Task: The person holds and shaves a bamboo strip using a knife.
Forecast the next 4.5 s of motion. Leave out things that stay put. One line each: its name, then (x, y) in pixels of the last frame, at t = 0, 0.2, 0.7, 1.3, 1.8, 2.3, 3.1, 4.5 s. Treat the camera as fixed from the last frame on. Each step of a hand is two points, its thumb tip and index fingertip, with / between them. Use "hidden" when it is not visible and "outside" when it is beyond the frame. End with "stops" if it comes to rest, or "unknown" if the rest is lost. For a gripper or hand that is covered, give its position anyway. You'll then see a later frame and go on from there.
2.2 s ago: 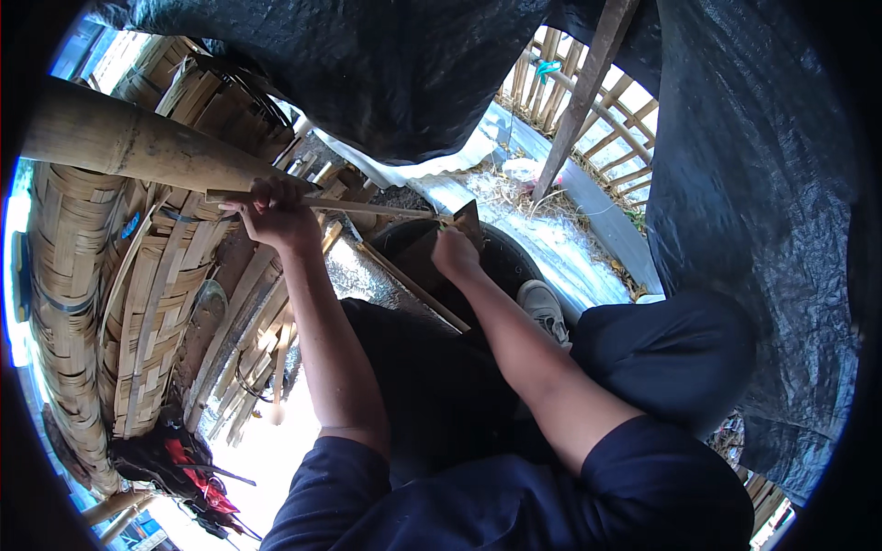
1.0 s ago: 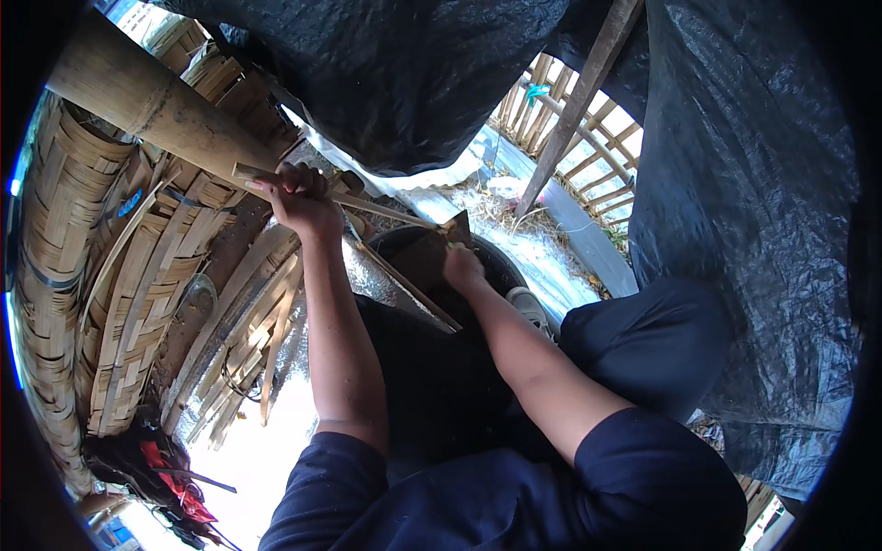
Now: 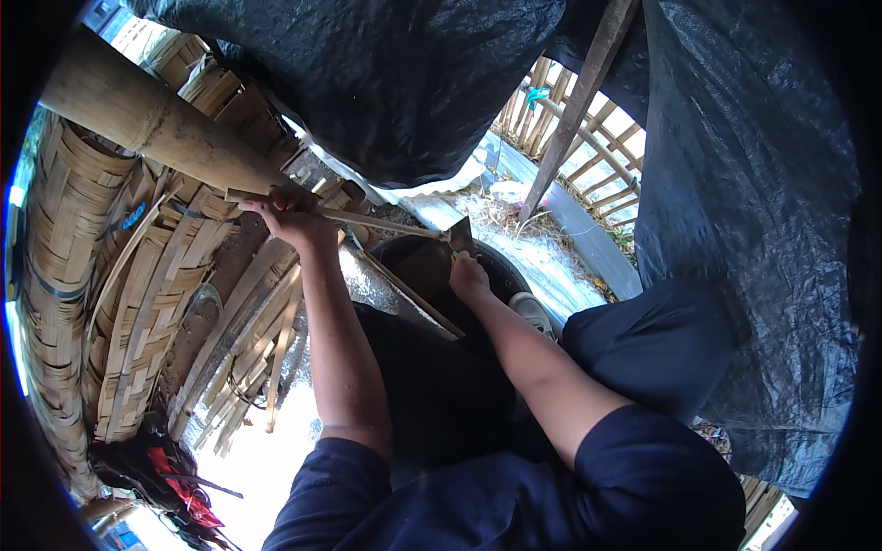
green-handled knife: (452, 251) (388, 235) (385, 237) (450, 252) (459, 263) (451, 264) (416, 241) (415, 233)
left hand: (240, 206)/(280, 201) (241, 201)/(282, 198) (237, 209)/(277, 202) (237, 209)/(276, 204) (237, 211)/(277, 206) (236, 215)/(275, 208) (267, 178)/(297, 181) (262, 186)/(293, 192)
right hand: (450, 254)/(453, 262) (397, 243)/(400, 248) (392, 243)/(396, 249) (445, 259)/(448, 264) (460, 270)/(460, 277) (447, 273)/(451, 279) (412, 241)/(418, 249) (405, 233)/(409, 245)

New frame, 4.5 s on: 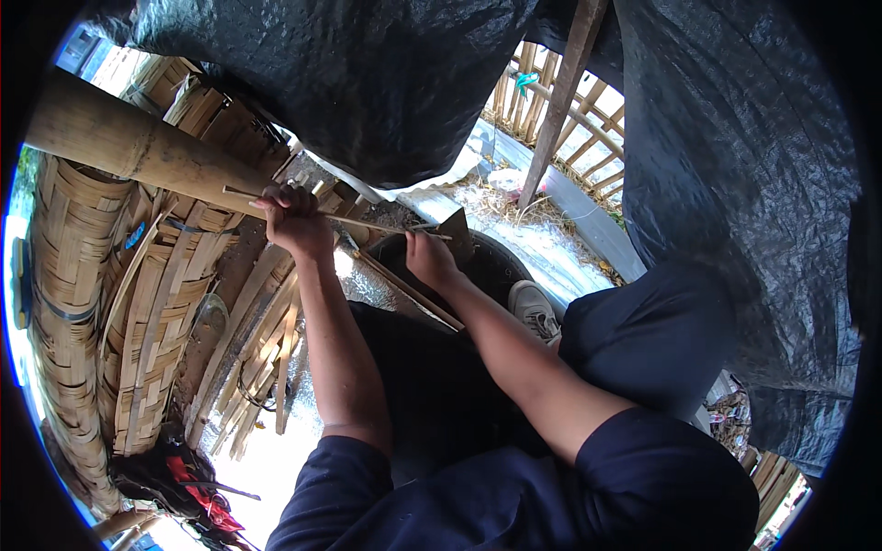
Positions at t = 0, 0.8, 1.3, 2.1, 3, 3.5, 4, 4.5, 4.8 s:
green-handled knife: (407, 230) (382, 235) (393, 234) (389, 241) (383, 223) (377, 226) (373, 230) (407, 223) (411, 198)
left hand: (250, 198)/(280, 201) (250, 200)/(277, 204) (251, 199)/(279, 203) (248, 197)/(274, 202) (245, 202)/(274, 210) (249, 197)/(279, 203) (266, 198)/(298, 210) (301, 189)/(324, 202) (296, 191)/(320, 206)
right hand: (396, 231)/(402, 243) (390, 243)/(395, 252) (400, 240)/(406, 252) (398, 242)/(400, 252) (381, 244)/(384, 242) (386, 237)/(390, 245) (381, 239)/(391, 248) (407, 231)/(414, 237) (418, 213)/(428, 221)

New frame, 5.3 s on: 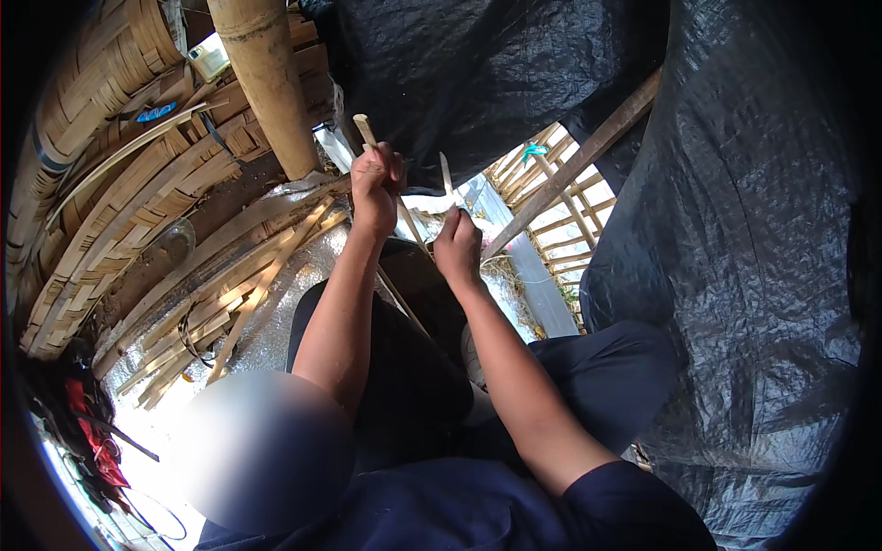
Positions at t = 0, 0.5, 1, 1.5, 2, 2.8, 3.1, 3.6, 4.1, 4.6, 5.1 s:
thin bamboo strip: (400, 201) (408, 201) (406, 197) (392, 193) (392, 186) (409, 177) (410, 181) (370, 188) (376, 182) (381, 182) (383, 182)
green-handled knife: (451, 198) (451, 228) (434, 251) (421, 252) (434, 251) (444, 239) (403, 210) (371, 204) (379, 201) (371, 193) (369, 194)
left hand: (381, 150)/(385, 172) (390, 148)/(395, 170) (383, 144)/(391, 169) (363, 138)/(382, 159) (341, 134)/(368, 152) (352, 134)/(376, 135) (351, 137)/(372, 152) (298, 141)/(316, 166) (314, 138)/(332, 163) stops
right hand: (449, 214)/(444, 226) (449, 241)/(448, 248) (440, 254)/(440, 266) (423, 258)/(422, 262) (426, 253)/(424, 259) (450, 241)/(438, 248) (404, 212)/(395, 226) (371, 211)/(371, 222) (387, 209)/(382, 217) (383, 203)/(375, 211) (376, 206)/(373, 213)

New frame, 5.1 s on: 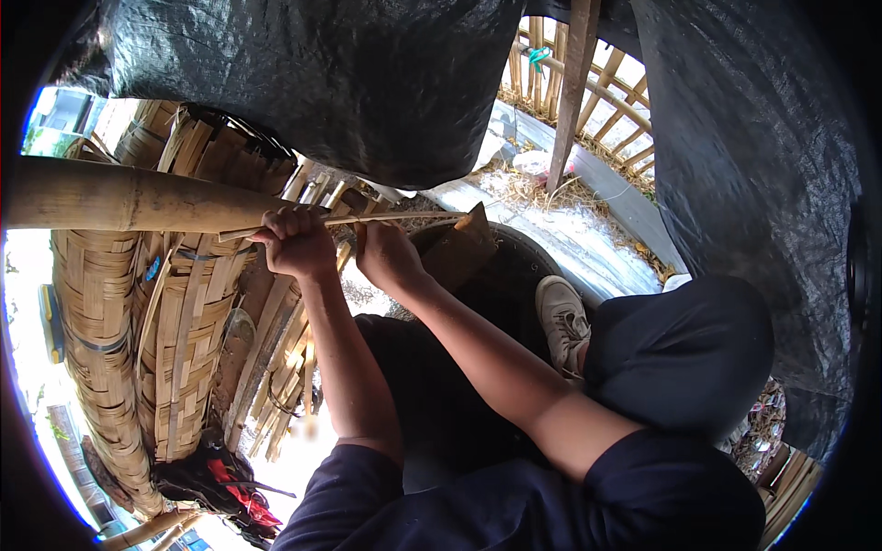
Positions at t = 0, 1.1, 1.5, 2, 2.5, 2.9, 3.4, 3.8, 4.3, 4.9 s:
thin bamboo strip: (340, 220) (336, 226) (343, 213) (346, 217) (346, 212) (335, 210) (324, 209) (345, 224) (363, 241) (354, 236)
green-handled knife: (357, 222) (388, 213) (469, 227) (479, 215) (448, 200) (407, 192) (389, 196) (397, 180) (462, 183) (405, 229)
left hand: (249, 232)/(281, 235) (248, 235)/(279, 241) (255, 224)/(287, 228) (258, 214)/(291, 218) (268, 201)/(317, 199) (291, 197)/(313, 194) (280, 207)/(295, 196) (265, 220)/(307, 219) (283, 235)/(315, 223) (308, 230)/(322, 211)
right hand: (368, 231)/(374, 235) (393, 232)/(393, 227) (467, 227)/(468, 252) (482, 212)/(479, 237) (450, 199)/(454, 223) (392, 211)/(403, 215) (381, 212)/(391, 217) (386, 201)/(413, 196) (499, 220)/(489, 194) (407, 239)/(423, 240)

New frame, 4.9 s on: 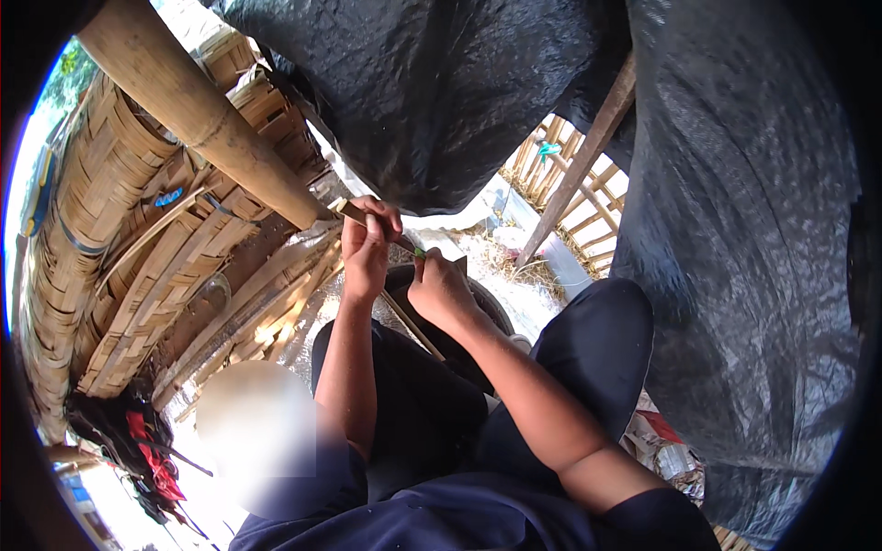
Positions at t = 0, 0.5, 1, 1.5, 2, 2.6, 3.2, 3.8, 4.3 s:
thin bamboo strip: (397, 240) (387, 248) (379, 254) (370, 255) (365, 260) (362, 253) (374, 250) (347, 245) (351, 245)
green-handled knife: (418, 252) (414, 256) (424, 260) (401, 266) (385, 275) (390, 266) (442, 287) (424, 287) (425, 280)
left hand: (365, 222)/(377, 213) (308, 220)/(347, 249) (308, 223)/(349, 253) (301, 227)/(336, 253) (281, 237)/(316, 263) (276, 221)/(316, 247) (308, 222)/(349, 239) (257, 225)/(298, 228) (263, 232)/(298, 237)
right hand: (418, 260)/(427, 265) (415, 263)/(422, 273) (431, 271)/(442, 276) (410, 281)/(412, 286) (394, 292)/(400, 292) (395, 282)/(402, 282) (439, 295)/(446, 297) (424, 291)/(430, 300) (426, 286)/(431, 294)

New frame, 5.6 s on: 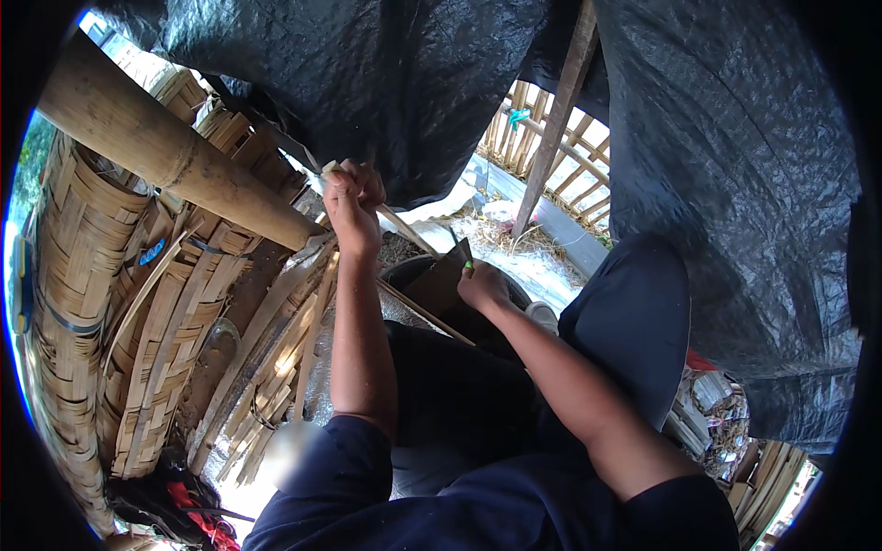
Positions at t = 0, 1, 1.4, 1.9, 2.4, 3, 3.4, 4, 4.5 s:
thin bamboo strip: (389, 215) (373, 226) (390, 227) (397, 220) (386, 229) (381, 228) (394, 225) (381, 228) (369, 234)
green-handled knife: (466, 262) (471, 263) (486, 244) (409, 228) (397, 231) (438, 255) (478, 274) (395, 242) (384, 245)
left hand: (327, 177)/(353, 193) (285, 205)/(323, 219) (293, 203)/(336, 216) (302, 200)/(351, 212) (289, 212)/(337, 222) (287, 205)/(329, 217) (299, 197)/(343, 212) (274, 201)/(318, 213) (268, 202)/(301, 220)
right hand: (465, 267)/(471, 273) (473, 264)/(467, 277) (489, 242)/(477, 256) (415, 243)/(416, 249) (405, 251)/(412, 254) (436, 261)/(440, 263) (474, 282)/(477, 284) (394, 261)/(402, 259) (394, 267)/(397, 259)

